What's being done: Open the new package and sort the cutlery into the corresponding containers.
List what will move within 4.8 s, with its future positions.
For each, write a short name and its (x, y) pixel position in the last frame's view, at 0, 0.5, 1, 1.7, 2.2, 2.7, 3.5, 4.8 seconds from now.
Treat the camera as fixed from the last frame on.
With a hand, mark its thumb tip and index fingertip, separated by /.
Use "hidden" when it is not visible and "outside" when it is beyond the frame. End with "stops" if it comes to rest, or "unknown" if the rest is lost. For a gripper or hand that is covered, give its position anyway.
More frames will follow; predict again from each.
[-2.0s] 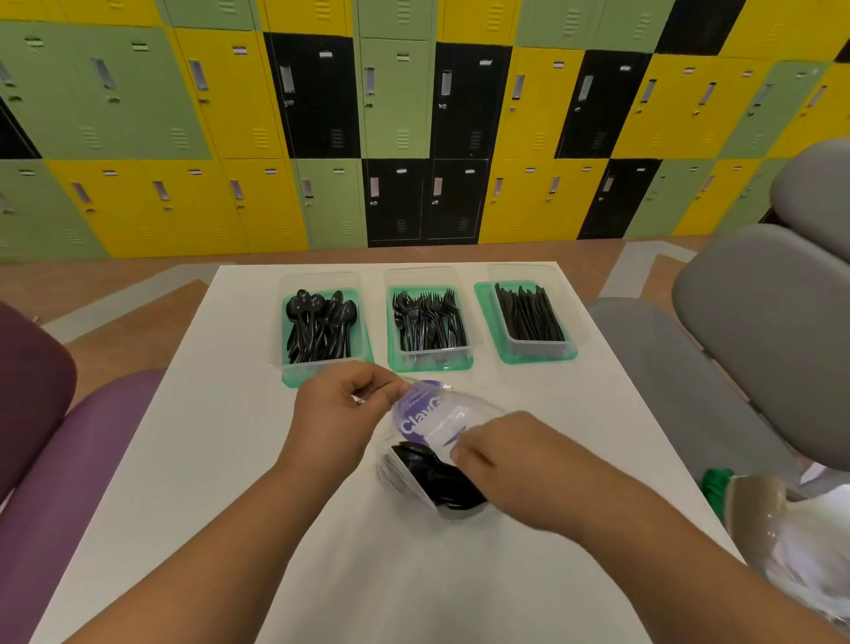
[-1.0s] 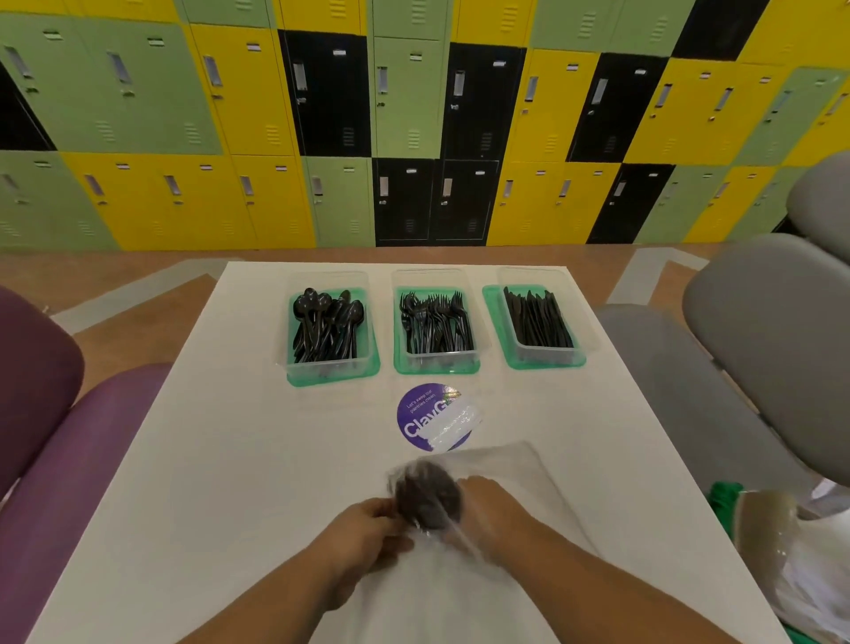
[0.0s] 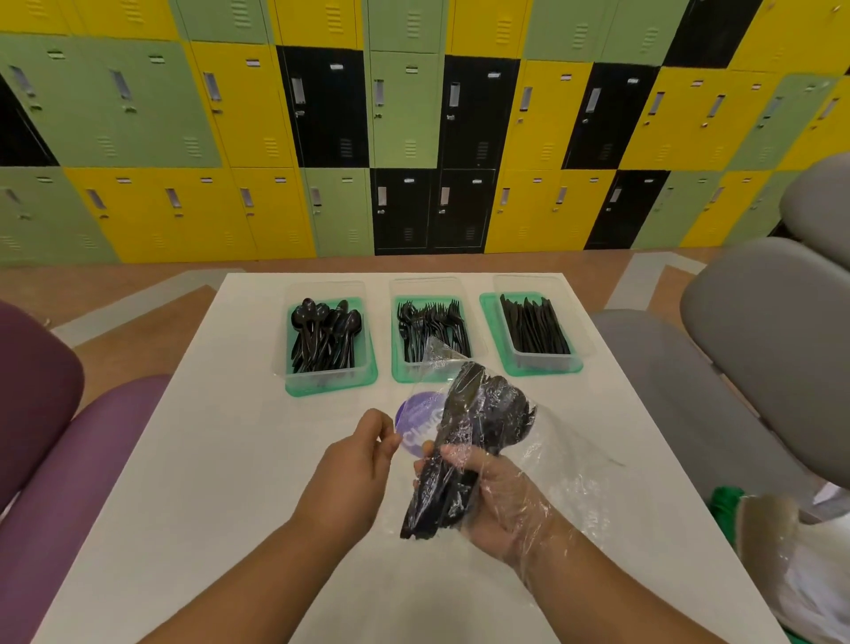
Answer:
clear plastic wrapper: (498, 465) (435, 468) (384, 470) (416, 517) stops
bundle of black plastic cutlery: (461, 449) (485, 468) (556, 448) (433, 456) (409, 443) (412, 427) (408, 438) (392, 422)
bunch of black plastic spoons: hidden hidden hidden hidden hidden hidden (456, 401) (475, 381)
left hand: (393, 428)/(388, 444) (355, 438)/(352, 455) (299, 474)/(295, 490) (453, 428)/(456, 463) (436, 426)/(455, 427) (441, 415)/(454, 409) (444, 431)/(452, 418) (432, 411)/(433, 404)
right hand: (430, 462)/(417, 447) (453, 487)/(452, 485) (525, 457)/(519, 451) (411, 464)/(391, 467) (386, 444)/(389, 444) (426, 384)/(415, 397) (419, 397)/(417, 398) (450, 362)/(439, 394)

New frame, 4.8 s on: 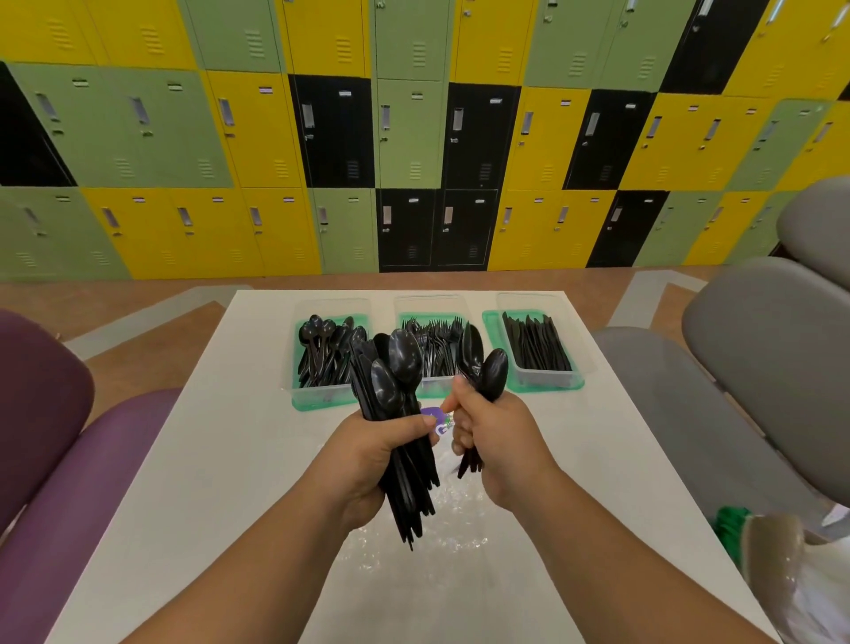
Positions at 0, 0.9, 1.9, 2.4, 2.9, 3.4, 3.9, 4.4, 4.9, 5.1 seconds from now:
bundle of black plastic cutlery: (397, 436) (399, 439) (394, 418) (404, 420) (404, 416) (395, 417) (392, 415) (367, 410) (289, 403) (274, 396)
bunch of black plastic spoons: (477, 396) (478, 392) (480, 374) (471, 373) (475, 378) (471, 380) (458, 381) (440, 375) (376, 356) (345, 342)
left hand: (436, 424)/(436, 418) (443, 419)/(448, 422) (435, 403)/(436, 391) (442, 414)/(458, 400) (440, 408)/(444, 398) (426, 402)/(427, 390) (418, 401)/(425, 395) (399, 392)/(416, 396) (313, 389)/(322, 391) (299, 379)/(302, 378)
right hand: (453, 378)/(442, 409) (446, 361)/(440, 388) (452, 358)/(438, 376) (421, 364)/(422, 379) (427, 378)/(431, 385) (423, 379)/(424, 382) (425, 380)/(417, 386) (415, 361)/(404, 378) (357, 358)/(356, 366) (327, 346)/(327, 348)

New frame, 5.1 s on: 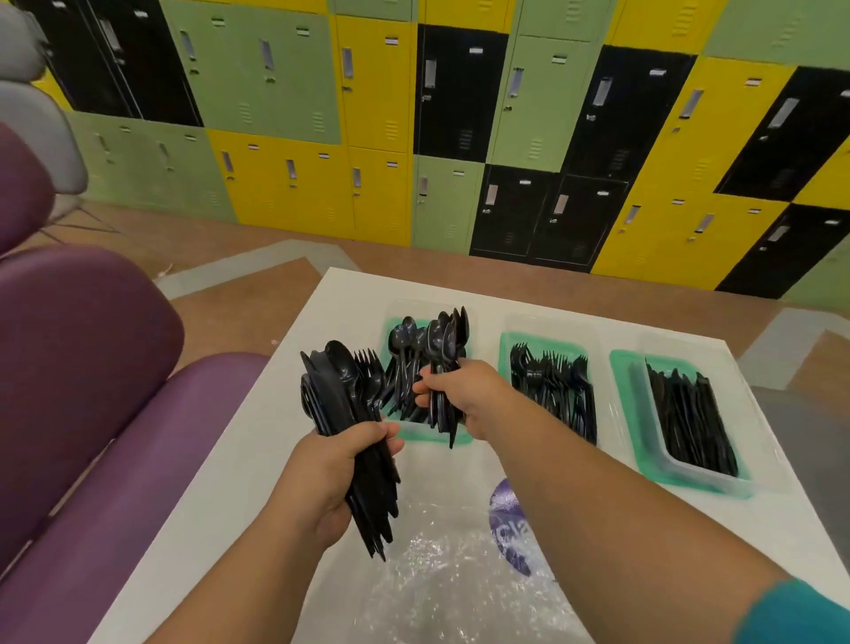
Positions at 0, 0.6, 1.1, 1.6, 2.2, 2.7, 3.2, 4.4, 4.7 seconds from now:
bundle of black plastic cutlery: (356, 445) (349, 448) (371, 455) (409, 473) (407, 464) (404, 468) (410, 481) (396, 467) (369, 469)
bunch of black plastic spoons: (446, 374) (422, 377) (434, 370) hidden hidden hidden hidden hidden hidden
a few black plastic spoons: hidden hidden hidden hidden (467, 401) (458, 356) (442, 357) (515, 329) (487, 368)
left hand: (389, 428)/(394, 428) (383, 431)/(383, 429) (404, 436)/(403, 425) (448, 463)/(453, 438) (440, 456)/(451, 434) (436, 464)/(442, 445) (441, 489)/(450, 463) (419, 478)/(433, 467) (390, 441)/(418, 423)
right hand: (424, 376)/(424, 376) (395, 363)/(407, 374) (422, 358)/(416, 359) (419, 408)/(420, 415) (458, 408)/(450, 403) (440, 361)/(429, 354) (445, 376)/(434, 383) (506, 309)/(501, 309) (461, 353)/(464, 361)

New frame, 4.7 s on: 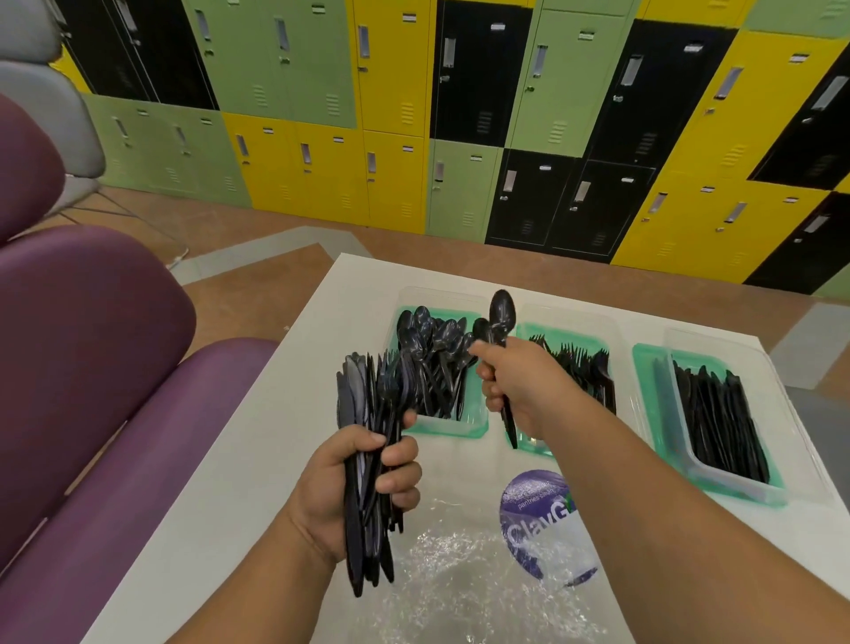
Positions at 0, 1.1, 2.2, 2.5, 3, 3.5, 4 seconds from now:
bundle of black plastic cutlery: (373, 465) (402, 440) (393, 451) (430, 476) (440, 512) (387, 470) (390, 458)
a few black plastic spoons: (501, 361) (480, 371) hidden hidden hidden hidden hidden
single black plastic spoon: hidden hidden hidden hidden (481, 457) (490, 337) (464, 366)
left hand: (396, 436)/(426, 418) (441, 439)/(447, 413) (432, 438)/(435, 422) (465, 466)/(477, 439) (480, 509)/(483, 469) (424, 465)/(424, 454) (420, 450)/(426, 443)
right hand: (473, 345)/(477, 353) (445, 356)/(451, 364) (419, 394)/(415, 419) (430, 429)/(438, 471) (481, 398)/(485, 393) (523, 287)/(520, 294) (479, 326)/(477, 331)

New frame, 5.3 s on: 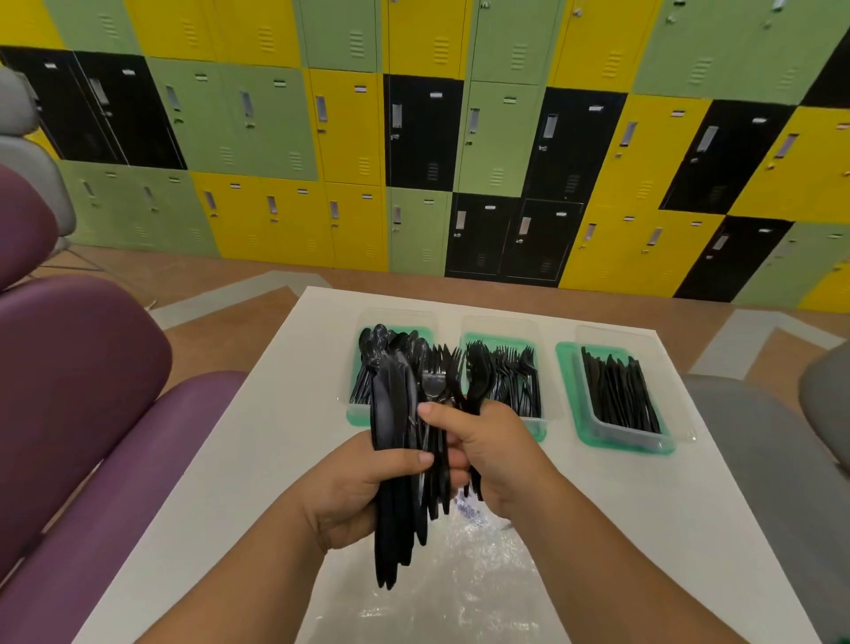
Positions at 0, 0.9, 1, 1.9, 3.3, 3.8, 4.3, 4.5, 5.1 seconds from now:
bundle of black plastic cutlery: (401, 462) (410, 466) (408, 466) (429, 445) (432, 405) (443, 407) (437, 430) (431, 423) (420, 411)
bunch of black plastic forks: (474, 414) (483, 431) (483, 429) (509, 415) (500, 412) (508, 419) (501, 425) (490, 424) (508, 371)
left hand: (438, 460)/(462, 443) (453, 458)/(458, 455) (453, 462)/(466, 459) (466, 419)/(475, 410) (430, 416)/(425, 398) (448, 419)/(445, 386) (488, 406)/(469, 395) (474, 397)/(462, 402) (448, 393)/(456, 383)
right hand: (419, 408)/(428, 423) (434, 411)/(454, 442) (427, 416)/(459, 452) (461, 405)/(458, 403) (448, 404)/(458, 404) (476, 393)/(463, 413) (455, 411)/(462, 425) (458, 414)/(460, 432) (491, 364)/(506, 370)

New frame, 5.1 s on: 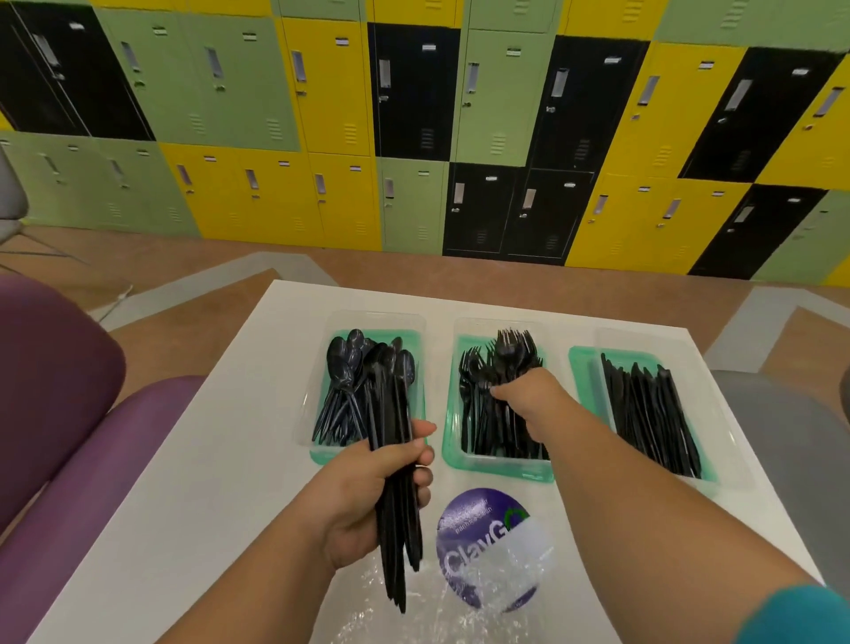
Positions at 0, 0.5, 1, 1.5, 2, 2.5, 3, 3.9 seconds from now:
bundle of black plastic cutlery: (393, 471) (409, 467) (454, 479) (540, 511) (594, 522) (619, 518) (667, 455) (646, 410)
left hand: (431, 446)/(444, 429) (439, 446)/(461, 418) (471, 419)/(497, 431) (536, 457)/(547, 452) (557, 451)/(571, 424) (590, 436)/(600, 430) (644, 381)/(645, 412) (509, 431)/(519, 426)
right hand: (491, 386)/(510, 389) (507, 384)/(526, 393) (428, 493)/(430, 448) (517, 476)/(501, 461) (586, 482)/(558, 456) (582, 497)/(564, 460) (630, 446)/(610, 422) (644, 400)/(652, 417)

